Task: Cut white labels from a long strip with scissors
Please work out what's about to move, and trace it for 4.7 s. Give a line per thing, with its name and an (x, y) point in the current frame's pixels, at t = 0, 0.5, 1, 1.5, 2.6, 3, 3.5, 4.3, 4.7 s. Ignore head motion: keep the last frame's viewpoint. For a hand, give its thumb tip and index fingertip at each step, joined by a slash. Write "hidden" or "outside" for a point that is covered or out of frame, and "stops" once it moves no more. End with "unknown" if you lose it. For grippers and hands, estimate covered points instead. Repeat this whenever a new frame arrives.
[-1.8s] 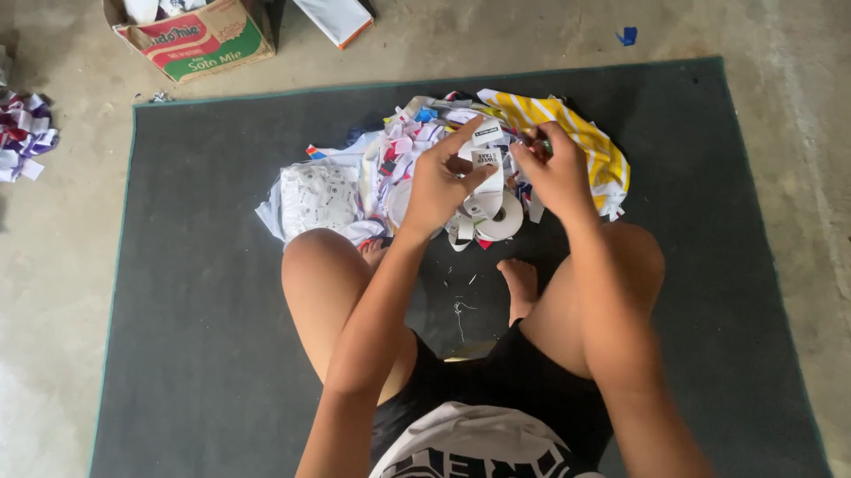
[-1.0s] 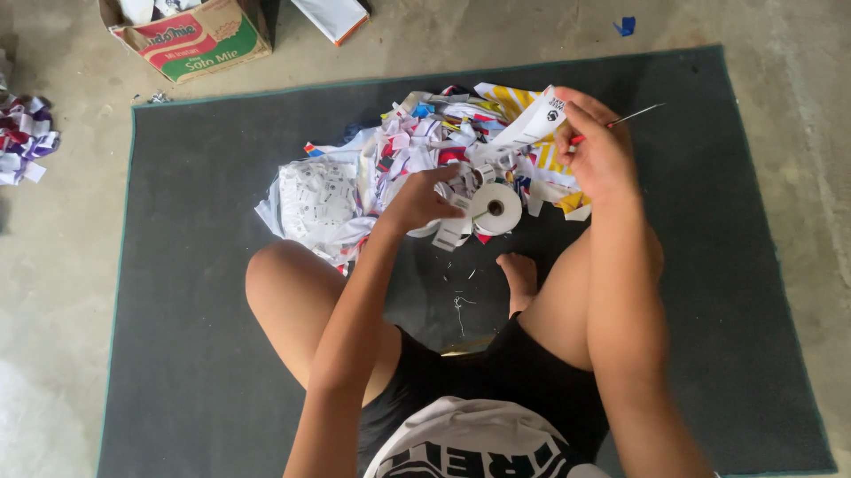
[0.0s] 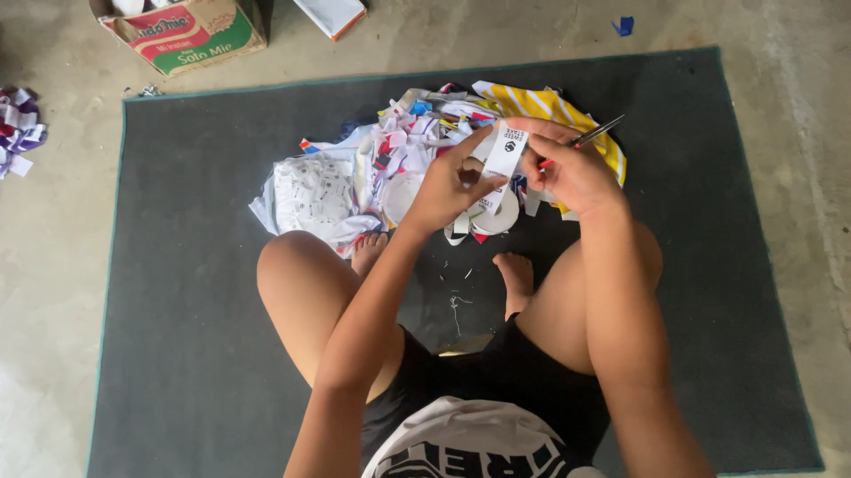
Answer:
small thread scissors: (589, 135) (579, 129) (515, 162) (508, 158) (504, 161) (504, 161) (505, 157) (585, 135) (566, 142)
long white label strip: (504, 154) (503, 177) (485, 171) (488, 173) (489, 174) (488, 175) (487, 141) (517, 143) (503, 155)
cut white label: hidden hidden hidden hidden hidden hidden (481, 187) (439, 199) (425, 200)
left hand: (500, 183)/(489, 131) (492, 192)/(508, 156) (481, 171)/(486, 132) (490, 181)/(495, 142) (491, 182)/(496, 142) (492, 182)/(496, 141) (486, 176)/(489, 133) (452, 184)/(446, 152) (431, 187)/(409, 167)
right hand: (532, 137)/(509, 121) (528, 140)/(527, 111) (509, 162)/(524, 163) (507, 163)/(519, 165) (507, 158)/(516, 165) (508, 159)/(515, 166) (510, 157)/(521, 160) (536, 130)/(527, 114) (512, 139)/(506, 123)

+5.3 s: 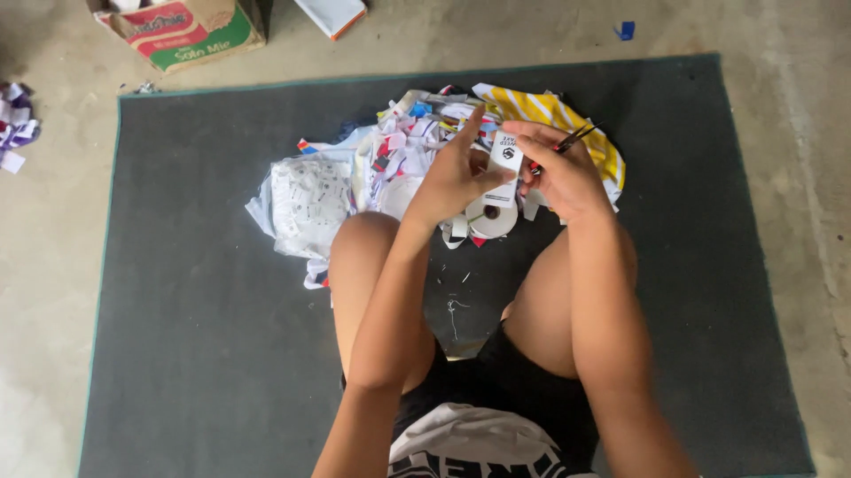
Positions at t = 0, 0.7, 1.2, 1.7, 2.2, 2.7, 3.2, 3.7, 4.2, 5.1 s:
small thread scissors: (568, 142) (570, 132) (631, 93) (630, 86) (539, 123) (511, 160) (501, 170) (531, 154) (492, 159) (493, 164)
long white label strip: (504, 162) (503, 145) (557, 173) (511, 176) (483, 159) (483, 157) (448, 143) (447, 144) (467, 163) (472, 139)
left hand: (508, 179)/(482, 113) (505, 176)/(488, 118) (515, 305)/(486, 301) (388, 327)/(479, 265) (477, 145)/(473, 114) (482, 128)/(491, 105) (442, 126)/(441, 105) (442, 122)/(440, 102) (499, 178)/(496, 124) (487, 161)/(483, 153)
right hand: (517, 140)/(509, 126) (519, 125)/(513, 107) (579, 84)/(571, 67) (586, 73)/(578, 60) (519, 134)/(530, 119) (484, 167)/(486, 165) (492, 179)/(507, 161) (525, 158)/(521, 145) (513, 163)/(502, 154) (491, 167)/(475, 163)

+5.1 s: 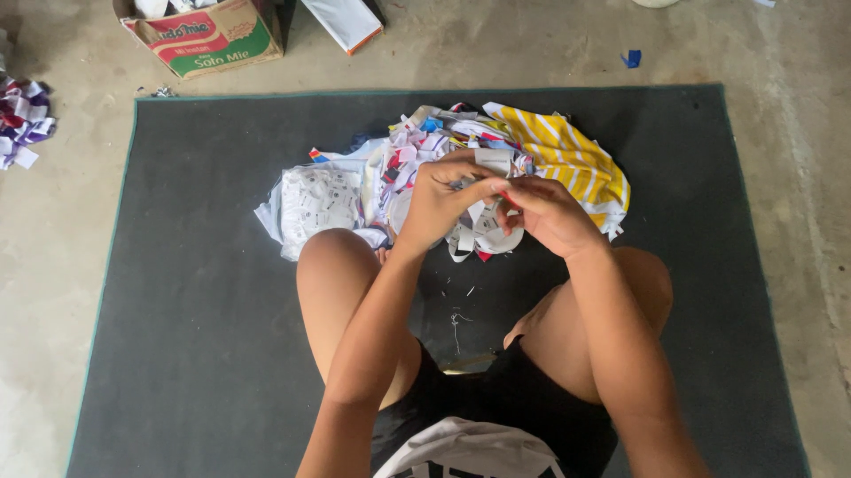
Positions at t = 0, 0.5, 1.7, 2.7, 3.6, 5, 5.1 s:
small thread scissors: (509, 190) (516, 184) (530, 181) (521, 181) stops
long white label strip: (491, 165) (478, 172) (497, 193) stops
left hand: (508, 188)/(504, 180) (467, 145)/(485, 142) (503, 201)/(507, 139) (502, 203)/(505, 142) (499, 204)/(504, 146) (503, 204)/(510, 149) (503, 204)/(510, 149)
right hand: (507, 193)/(491, 188) (514, 204)/(502, 192) (520, 184)/(538, 187) (523, 186)/(533, 179) (524, 190)/(532, 182) stops

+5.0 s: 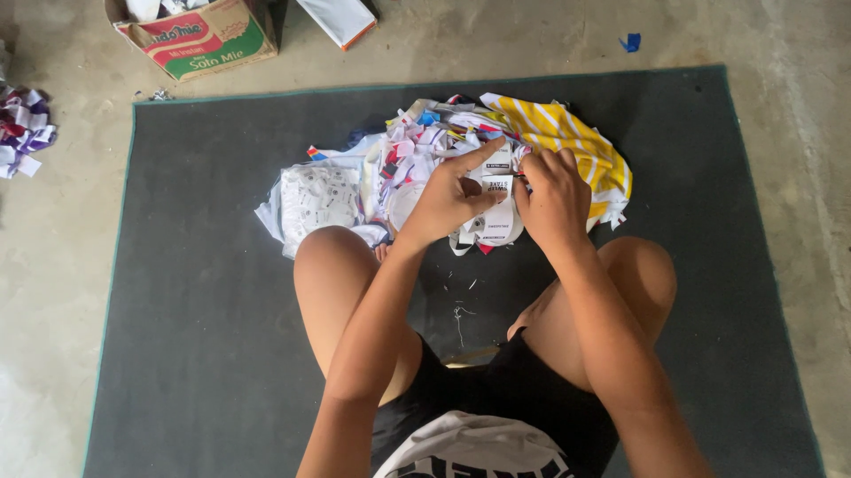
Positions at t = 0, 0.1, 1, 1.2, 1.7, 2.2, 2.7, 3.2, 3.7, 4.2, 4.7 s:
small thread scissors: (515, 173) (514, 173) (513, 173) (520, 163) (537, 148) (545, 142) (543, 148) (497, 199) (519, 198) (529, 161) (525, 161)
long white label strip: (497, 189) (497, 189) (497, 184) (491, 155) (504, 164) (488, 184) (484, 187) (460, 183) (447, 171) (479, 181) (487, 193)
cut white label: hidden hidden hidden (493, 207) (494, 211) (424, 209) hidden hidden hidden hidden hidden
left hand: (498, 196)/(504, 139) (498, 196)/(504, 139) (498, 194)/(503, 136) (494, 192)/(497, 135) (499, 195)/(513, 144) (421, 203)/(409, 179) (461, 160)/(456, 146) (454, 181)/(439, 126) (441, 172)/(420, 115) (473, 168)/(468, 119) (481, 174)/(490, 147)
right hand: (519, 181)/(526, 178) (518, 181)/(524, 177) (519, 180)/(524, 177) (514, 170)/(540, 179) (505, 160)/(518, 171) (508, 150)/(525, 161) (510, 159)/(518, 163) (473, 218)/(486, 220) (501, 209)/(499, 197) (517, 174)/(530, 177) (502, 170)/(517, 178)

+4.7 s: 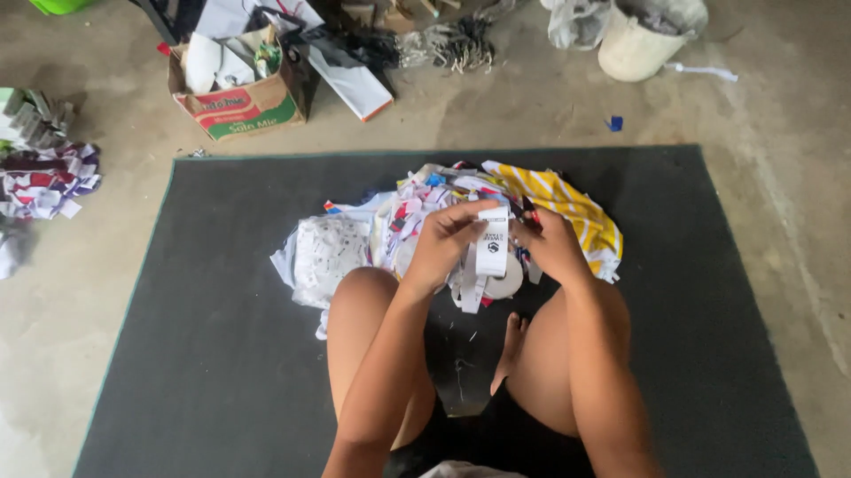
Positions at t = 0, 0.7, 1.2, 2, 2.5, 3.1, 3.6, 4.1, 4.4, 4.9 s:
small thread scissors: (527, 216) (540, 206) (509, 207) (511, 223) (506, 225) (502, 231) (498, 234) (494, 236) stops
long white label strip: (492, 242) (461, 253) (467, 241) (474, 244) (475, 244) (479, 253) (482, 260) stops
left hand: (487, 223)/(495, 200) (466, 234)/(460, 209) (468, 231)/(459, 197) (471, 242)/(467, 204) (474, 241)/(470, 205) (482, 250)/(484, 218) (486, 262)/(491, 220) stops
right hand: (506, 223)/(519, 231) (520, 204)/(537, 212) (493, 209)/(511, 212) (518, 226)/(528, 228) (517, 229)/(525, 231) (512, 228)/(517, 235) (504, 230)/(513, 238) (503, 239)/(507, 236) stops

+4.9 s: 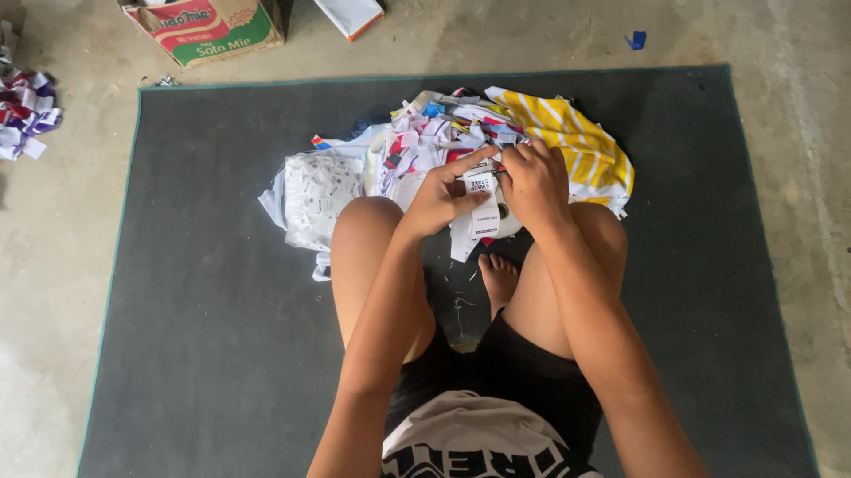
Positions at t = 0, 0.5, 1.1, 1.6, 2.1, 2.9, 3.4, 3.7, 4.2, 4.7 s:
small thread scissors: (492, 170) (491, 170) (490, 171) (503, 161) (529, 145) (574, 135) (574, 137) (577, 141) (537, 166) (543, 172)
long white label strip: (483, 199) (482, 198) (482, 198) (473, 162) (483, 165) (498, 197) (499, 197) (501, 196) (483, 147) (483, 159)
cut white label: hidden hidden hidden (480, 205) (492, 197) (432, 195) (427, 195) (427, 192) hidden hidden
left hand: (486, 197)/(492, 148) (486, 198)/(491, 147) (486, 198)/(491, 148) (483, 193)/(483, 138) (501, 200)/(496, 141) (436, 186)/(428, 159) (427, 197)/(423, 188) (430, 188)/(423, 180) (486, 123)/(478, 90) (479, 157)/(469, 102)
right hand: (505, 172)/(510, 168) (503, 172)/(507, 167) (500, 173)/(502, 166) (511, 162)/(523, 166) (493, 161)/(501, 167) (532, 139)/(538, 147) (531, 142)/(538, 151) (537, 145)/(541, 152) (503, 174)/(507, 177) (510, 187)/(514, 177)

